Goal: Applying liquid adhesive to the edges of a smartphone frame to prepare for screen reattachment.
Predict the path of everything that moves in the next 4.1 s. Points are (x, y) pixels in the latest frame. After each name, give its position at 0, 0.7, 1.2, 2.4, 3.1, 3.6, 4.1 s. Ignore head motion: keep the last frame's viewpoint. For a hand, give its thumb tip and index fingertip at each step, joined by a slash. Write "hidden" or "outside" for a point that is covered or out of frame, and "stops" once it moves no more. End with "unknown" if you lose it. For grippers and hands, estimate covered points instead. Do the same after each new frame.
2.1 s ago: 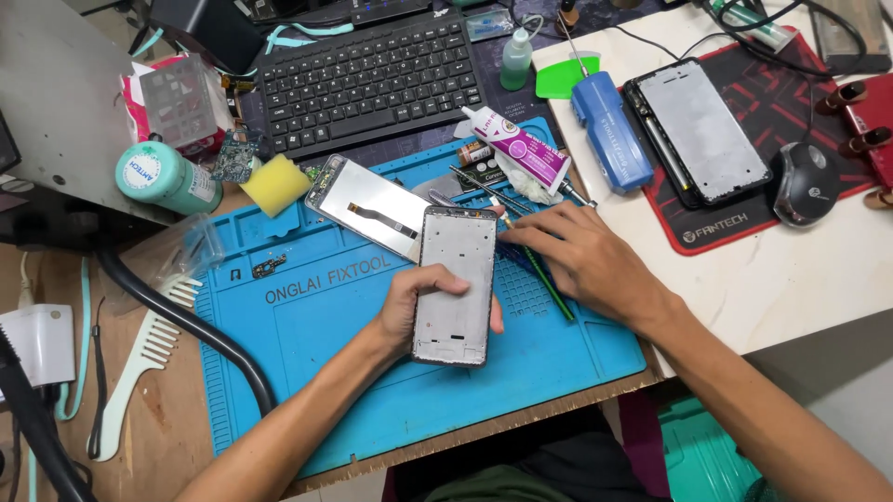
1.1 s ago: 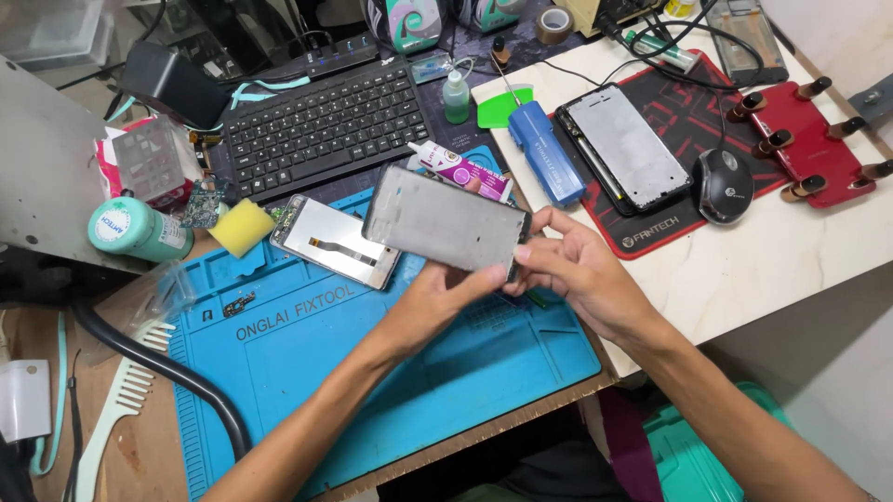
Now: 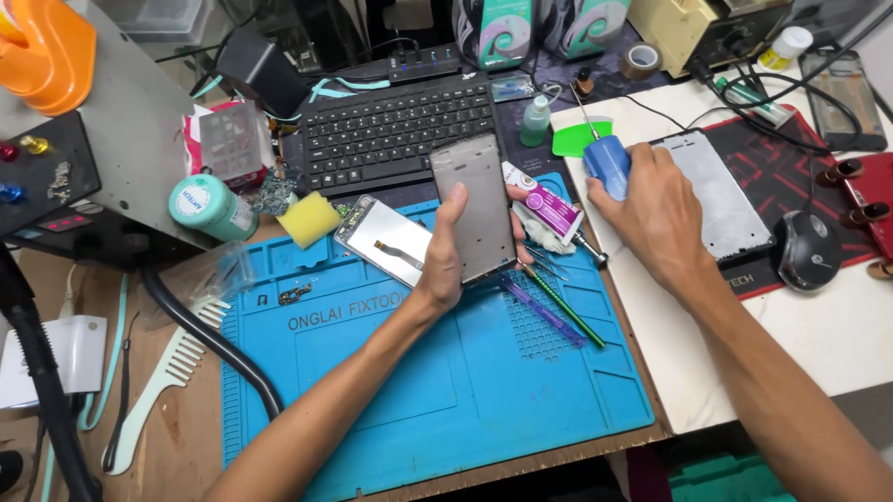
smartphone frame with silver plate: (474, 209) (453, 178) (461, 179) (457, 180) (455, 177) (468, 183) (465, 182)
blue electric glue remover tool: (614, 176) (635, 228) (592, 272) (580, 274) (585, 277) (595, 279) (585, 278)
left hand: (457, 188)/(525, 193) (410, 144)/(503, 173) (428, 134)/(515, 190) (412, 135)/(507, 179) (412, 132)/(503, 176) (439, 139)/(514, 190) (427, 139)/(513, 183)
right hand: (595, 181)/(632, 158) (611, 237)/(614, 198) (568, 306)/(553, 242) (551, 307)/(543, 239) (559, 310)/(550, 242) (566, 310)/(555, 248) (557, 312)/(545, 243)

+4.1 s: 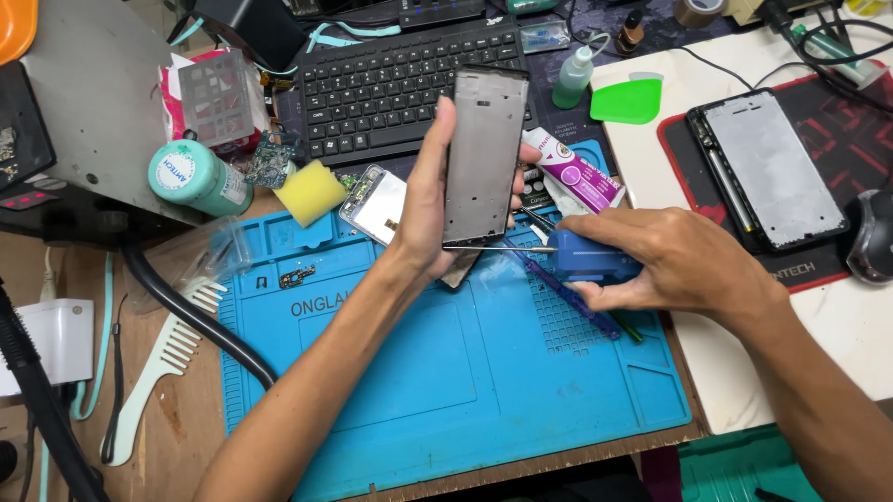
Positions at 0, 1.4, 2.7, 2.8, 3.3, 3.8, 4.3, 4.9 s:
smartphone frame with silver plate: (484, 158) (515, 283) (524, 251) (526, 254) (525, 272) (525, 274) (505, 242) (471, 223)
blue electric glue remover tool: (604, 258) (690, 203) stops
white and purple adhesive tube: (575, 172) (590, 188) (658, 163) (647, 171) (606, 251) (717, 209) (702, 186) (618, 172)
left hand: (440, 105)/(539, 158) (522, 272)/(506, 229) (518, 247)/(519, 201) (523, 251)/(526, 206) (539, 270)/(548, 226) (542, 282)/(560, 267) (508, 243)/(502, 195) (469, 223)/(452, 178)
right hand: (579, 300)/(567, 223) (571, 191)/(584, 147) (606, 187)/(637, 127) (600, 185)/(615, 147) (570, 290)/(572, 255) (653, 218)/(715, 200) (639, 181)/(680, 162) (542, 228)/(586, 142)

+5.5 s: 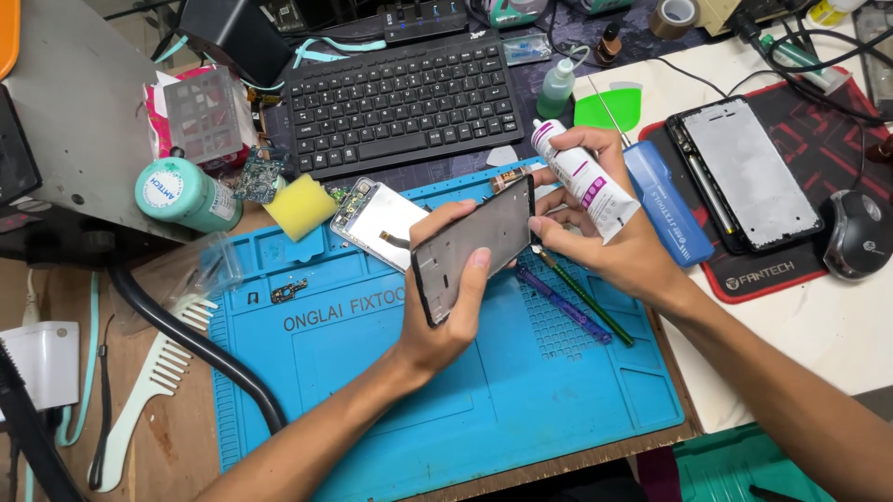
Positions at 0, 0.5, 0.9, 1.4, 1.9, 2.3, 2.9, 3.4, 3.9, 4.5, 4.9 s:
smartphone frame with silver plate: (473, 248) (472, 247) (460, 241) (459, 242) (466, 237) (470, 238) (510, 255) (515, 263) stops
white and purple adhesive tube: (586, 179) (582, 179) (613, 156) (567, 197) (586, 189) (590, 183) (573, 242) (569, 257) stops
left hand: (487, 258)/(468, 207) (484, 257)/(464, 208) (470, 246)/(444, 200) (459, 241)/(442, 195) (463, 241)/(446, 197) (465, 242)/(452, 197) (525, 269)/(530, 238) (537, 298)/(527, 220) stops
right hand: (533, 229)/(559, 155) (566, 216)/(563, 157) (557, 179)/(595, 128) (503, 252)/(538, 170) (516, 231)/(558, 163) (531, 217)/(566, 156) (561, 247)/(553, 207) (562, 256)/(548, 229) (557, 255)/(544, 228) stops

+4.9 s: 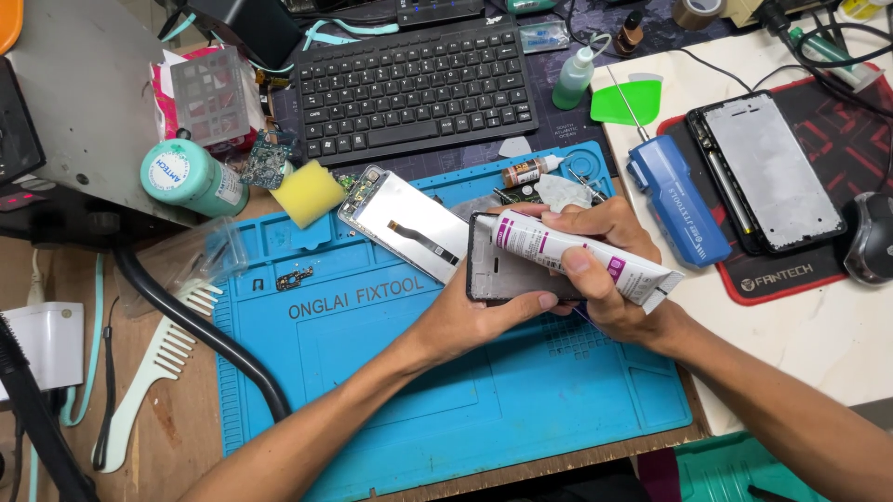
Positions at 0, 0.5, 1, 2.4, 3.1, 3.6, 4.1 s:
right hand: (570, 254)/(558, 226) (570, 256)/(559, 229) (571, 258)/(563, 233) (572, 258)/(559, 229) (573, 261)/(560, 240) (573, 262)/(552, 241) (570, 268)/(554, 247)

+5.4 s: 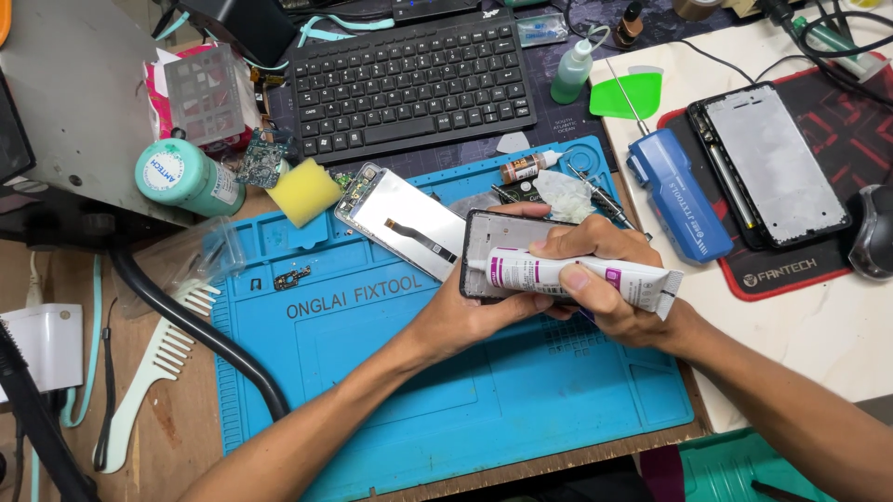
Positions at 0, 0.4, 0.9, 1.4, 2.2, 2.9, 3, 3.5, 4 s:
smartphone frame with silver plate: (527, 259) (529, 259) (529, 259) (529, 260) (533, 262) (534, 261) (533, 260) (525, 245) (517, 240)
white and purple adhesive tube: (578, 279) (576, 281) (574, 287) (574, 290) (574, 292) (589, 284) (601, 277) (672, 144) (642, 154)
left hand: (550, 298)/(546, 216) (554, 303)/(547, 215) (559, 310)/(546, 215) (559, 311)/(546, 214) (561, 316)/(545, 215) (563, 320)/(548, 214) (556, 312)/(546, 217) (537, 282)/(522, 201) (529, 276)/(509, 195)
right hand: (569, 272)/(548, 250) (568, 277)/(543, 257) (565, 282)/(542, 270) (563, 284)/(541, 271) (564, 287)/(541, 277) (576, 279)/(547, 266) (591, 266)/(560, 256) (619, 146)/(658, 109) (571, 173)/(619, 118)

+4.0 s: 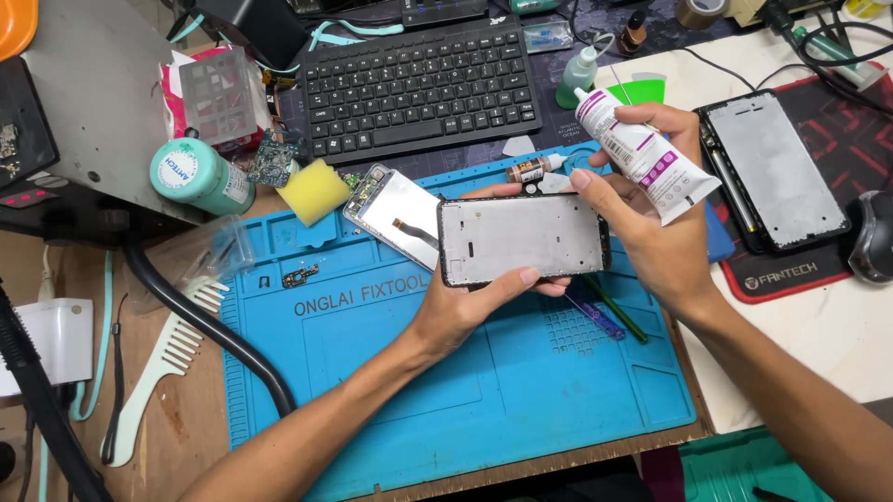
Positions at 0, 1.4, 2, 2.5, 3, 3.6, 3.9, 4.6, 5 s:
white and purple adhesive tube: (646, 156) (661, 185) (559, 309) (551, 311) (550, 311) (552, 310) stops
left hand: (535, 273)/(516, 195) (489, 217)/(549, 204) (488, 217)/(540, 217) (487, 218)/(540, 220) (485, 215)/(542, 219) (484, 217)/(539, 222) (482, 215)/(540, 226) stops
right hand: (576, 174)/(623, 121) (662, 194)/(658, 150) (550, 310)/(520, 282) (541, 315)/(510, 282) (538, 315)/(508, 282) (539, 311)/(508, 278) (540, 308)/(509, 276) (540, 308)/(509, 276) (546, 303)/(514, 272)

